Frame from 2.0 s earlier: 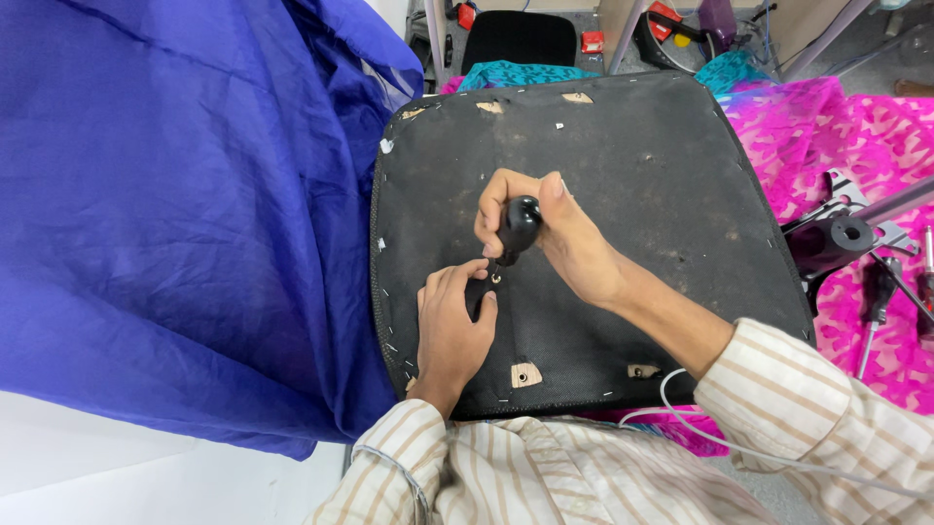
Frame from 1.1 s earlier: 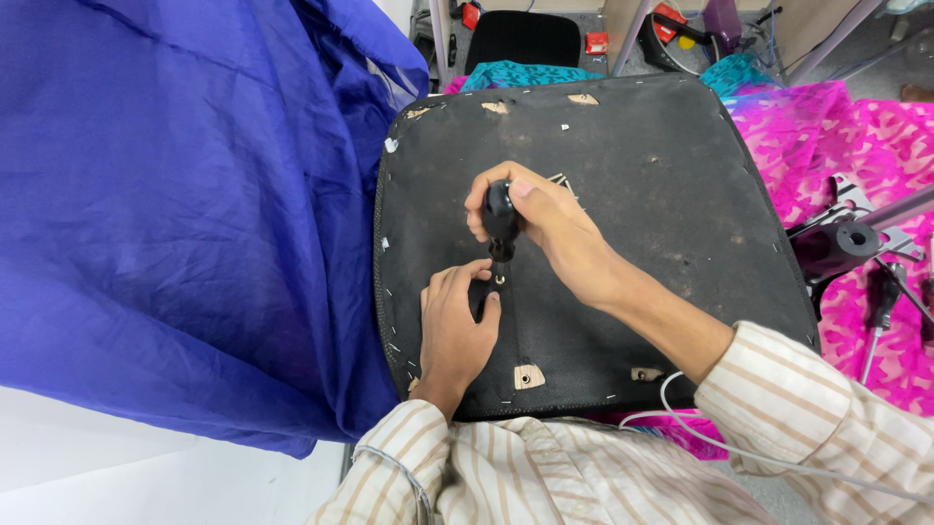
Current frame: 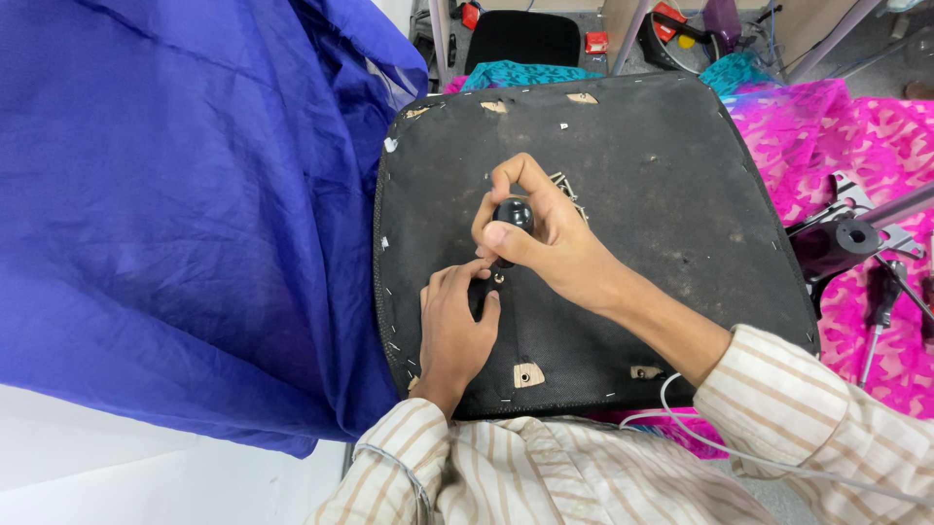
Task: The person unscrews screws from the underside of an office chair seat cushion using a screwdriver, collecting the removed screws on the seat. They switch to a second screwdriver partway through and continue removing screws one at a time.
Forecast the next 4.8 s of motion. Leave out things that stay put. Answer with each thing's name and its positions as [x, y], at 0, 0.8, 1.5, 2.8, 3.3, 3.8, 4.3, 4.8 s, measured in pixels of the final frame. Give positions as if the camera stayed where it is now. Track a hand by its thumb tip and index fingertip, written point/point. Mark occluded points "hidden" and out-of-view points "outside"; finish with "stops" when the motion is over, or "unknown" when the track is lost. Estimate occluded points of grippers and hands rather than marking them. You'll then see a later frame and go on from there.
black-handled screwdriver: [511, 226] [514, 227] [502, 234] [495, 236] [497, 235] [493, 244] [494, 242] [488, 238]
right hand: [488, 225]/[495, 203] [477, 243]/[484, 223] [486, 222]/[501, 215] [488, 219]/[475, 213] [504, 197]/[467, 221] [504, 216]/[464, 216] [467, 259]/[493, 217] [483, 241]/[476, 225]

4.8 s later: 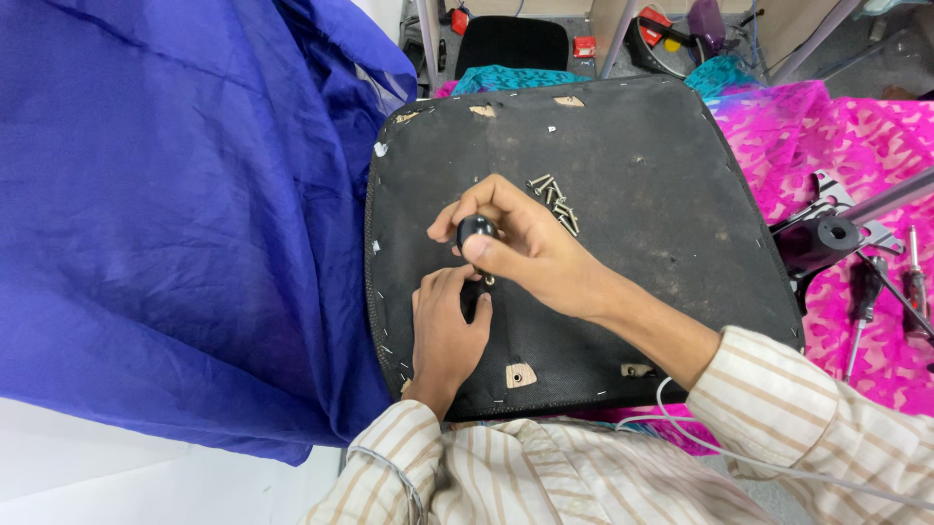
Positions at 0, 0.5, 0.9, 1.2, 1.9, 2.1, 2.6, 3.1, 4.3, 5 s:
black-handled screwdriver: [476, 239] [484, 242] [470, 253] [484, 240] [499, 231] [492, 231] [485, 240] [497, 233] [493, 240] [498, 241]
right hand: [470, 242]/[464, 227] [501, 209]/[447, 218] [456, 267]/[467, 238] [500, 222]/[452, 218] [491, 206]/[470, 200] [506, 189]/[459, 212] [484, 217]/[458, 208] [471, 239]/[490, 215] [495, 210]/[476, 210] [487, 257]/[493, 230]

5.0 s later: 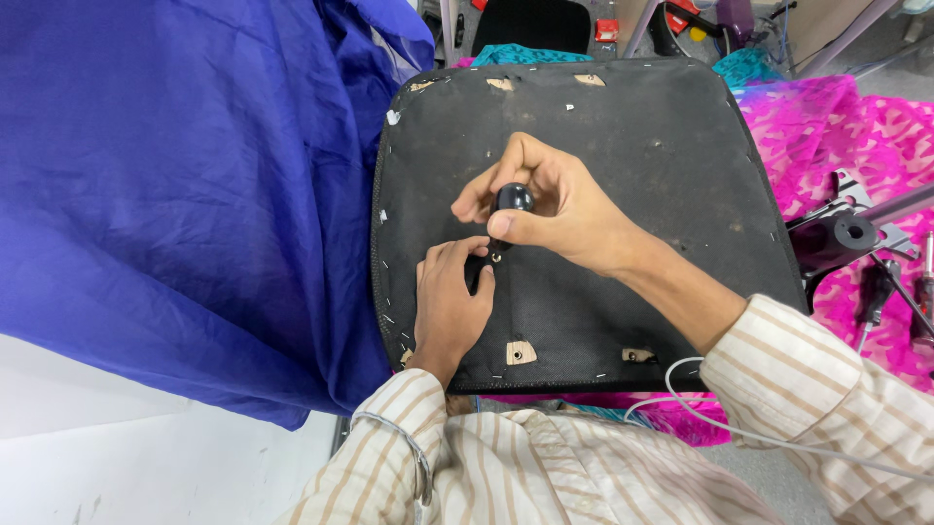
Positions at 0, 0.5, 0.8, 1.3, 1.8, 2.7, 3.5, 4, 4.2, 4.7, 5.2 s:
black-handled screwdriver: [511, 207] [503, 199] [507, 201] [524, 201] [490, 205] [519, 202] [498, 183] [522, 171] [515, 179] [529, 178] [527, 170]
left hand: [489, 270]/[486, 243] [487, 270]/[486, 243] [489, 270]/[484, 241] [489, 270]/[486, 241] [490, 269]/[485, 245] [492, 271]/[487, 236] [512, 216]/[506, 198] [543, 203]/[521, 172] [524, 203]/[502, 171] [560, 222]/[525, 162] [522, 204]/[523, 172]
right hand: [498, 223]/[506, 197] [516, 160]/[470, 180] [483, 221]/[511, 182] [520, 189]/[496, 199] [481, 197]/[480, 191] [514, 161]/[501, 187] [487, 205]/[501, 175] [486, 176]/[556, 153] [523, 203]/[498, 158] [498, 175]/[573, 160] [520, 196]/[525, 157]

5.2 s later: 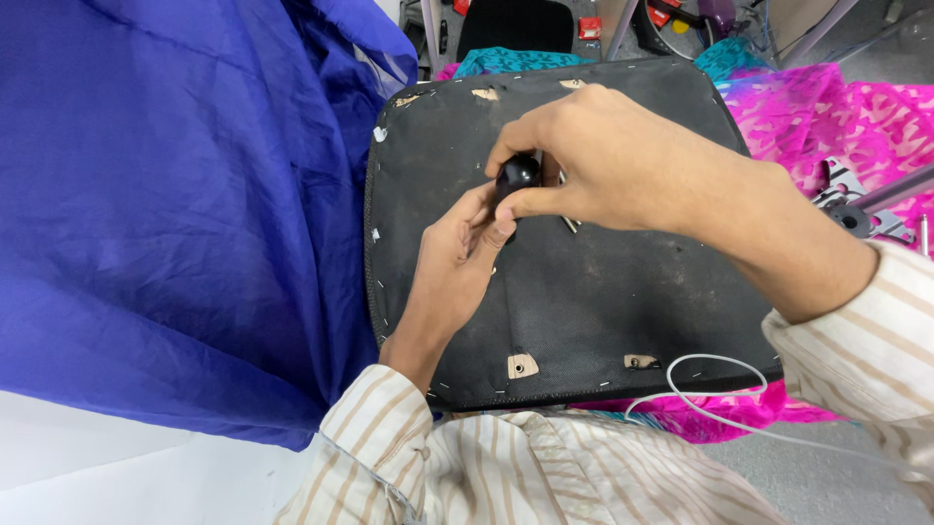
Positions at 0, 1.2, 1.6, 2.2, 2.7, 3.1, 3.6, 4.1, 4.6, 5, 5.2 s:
black-handled screwdriver: [515, 187] [501, 202] [512, 191] [499, 200] [501, 202] [482, 210] [500, 192] [491, 192] [486, 202] [491, 203] [494, 192]
left hand: [512, 219]/[512, 186] [514, 226]/[506, 194] [534, 245]/[504, 195] [496, 221]/[498, 199] [516, 232]/[505, 205] [497, 238]/[495, 228] [496, 230]/[506, 216] [510, 232]/[506, 216] [491, 240]/[493, 242] [483, 237]/[495, 231] [487, 232]/[499, 230]
right hand: [509, 216]/[512, 175] [498, 233]/[488, 170] [481, 188]/[539, 162] [487, 227]/[489, 187] [464, 211]/[508, 199] [475, 242]/[498, 181] [469, 191]/[510, 170] [462, 221]/[488, 159] [453, 216]/[499, 181] [456, 189]/[505, 187] [455, 182]/[510, 183]

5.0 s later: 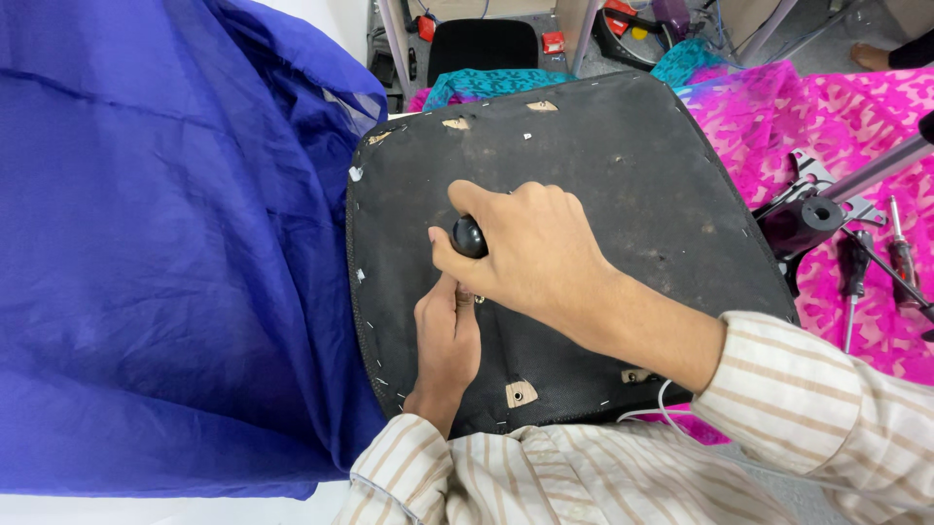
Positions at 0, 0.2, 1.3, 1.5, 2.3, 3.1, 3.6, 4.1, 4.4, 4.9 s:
black-handled screwdriver: [470, 241] [472, 229] [521, 250] [531, 249] [540, 253] [525, 258] [376, 303] [401, 302] [409, 307] [426, 305]
red and black screwdriver with silver cap: [900, 252] [900, 252] [896, 239] [881, 229] [904, 248] [870, 262] [608, 261] [515, 280] [511, 281] [454, 280]
left hand: [466, 273]/[478, 264] [470, 266]/[482, 262] [517, 258]/[532, 263] [533, 260]/[544, 269] [544, 268]/[552, 280] [529, 268]/[537, 275] [392, 295]/[396, 295] [421, 304]/[401, 297] [428, 311]/[408, 299] [439, 316]/[412, 290]
right hand: [433, 234]/[481, 226] [431, 228]/[486, 221] [863, 259]/[863, 263] [865, 249]/[869, 251] [890, 268]/[901, 283] [866, 281]/[822, 279] [595, 264]/[598, 234] [523, 272]/[533, 251] [519, 276]/[529, 255] [453, 286]/[447, 256]

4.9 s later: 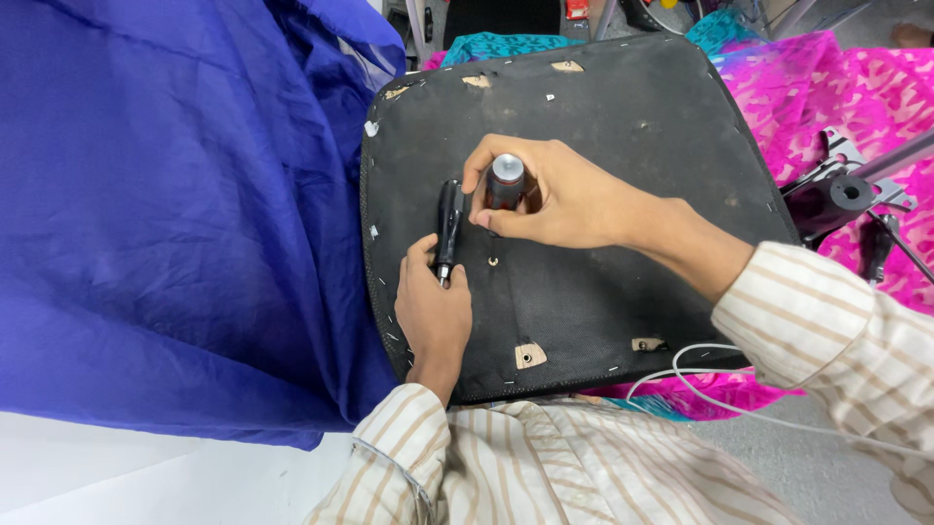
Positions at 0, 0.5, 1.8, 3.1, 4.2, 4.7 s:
black-handled screwdriver: [447, 252] [448, 249] [437, 228] stops
red and black screwdriver with silver cap: [504, 190] [491, 209] [484, 208] [500, 203] [494, 199] [495, 223]
left hand: [458, 267]/[432, 239] [458, 261]/[442, 231] [487, 237]/[502, 209] [511, 241]/[507, 218] [496, 238]/[512, 219] [515, 241]/[511, 219]
right hand: [482, 225]/[476, 196] [493, 214]/[468, 205] [486, 222]/[458, 185] [490, 224]/[494, 177] [498, 211]/[482, 159] [497, 256]/[498, 200]

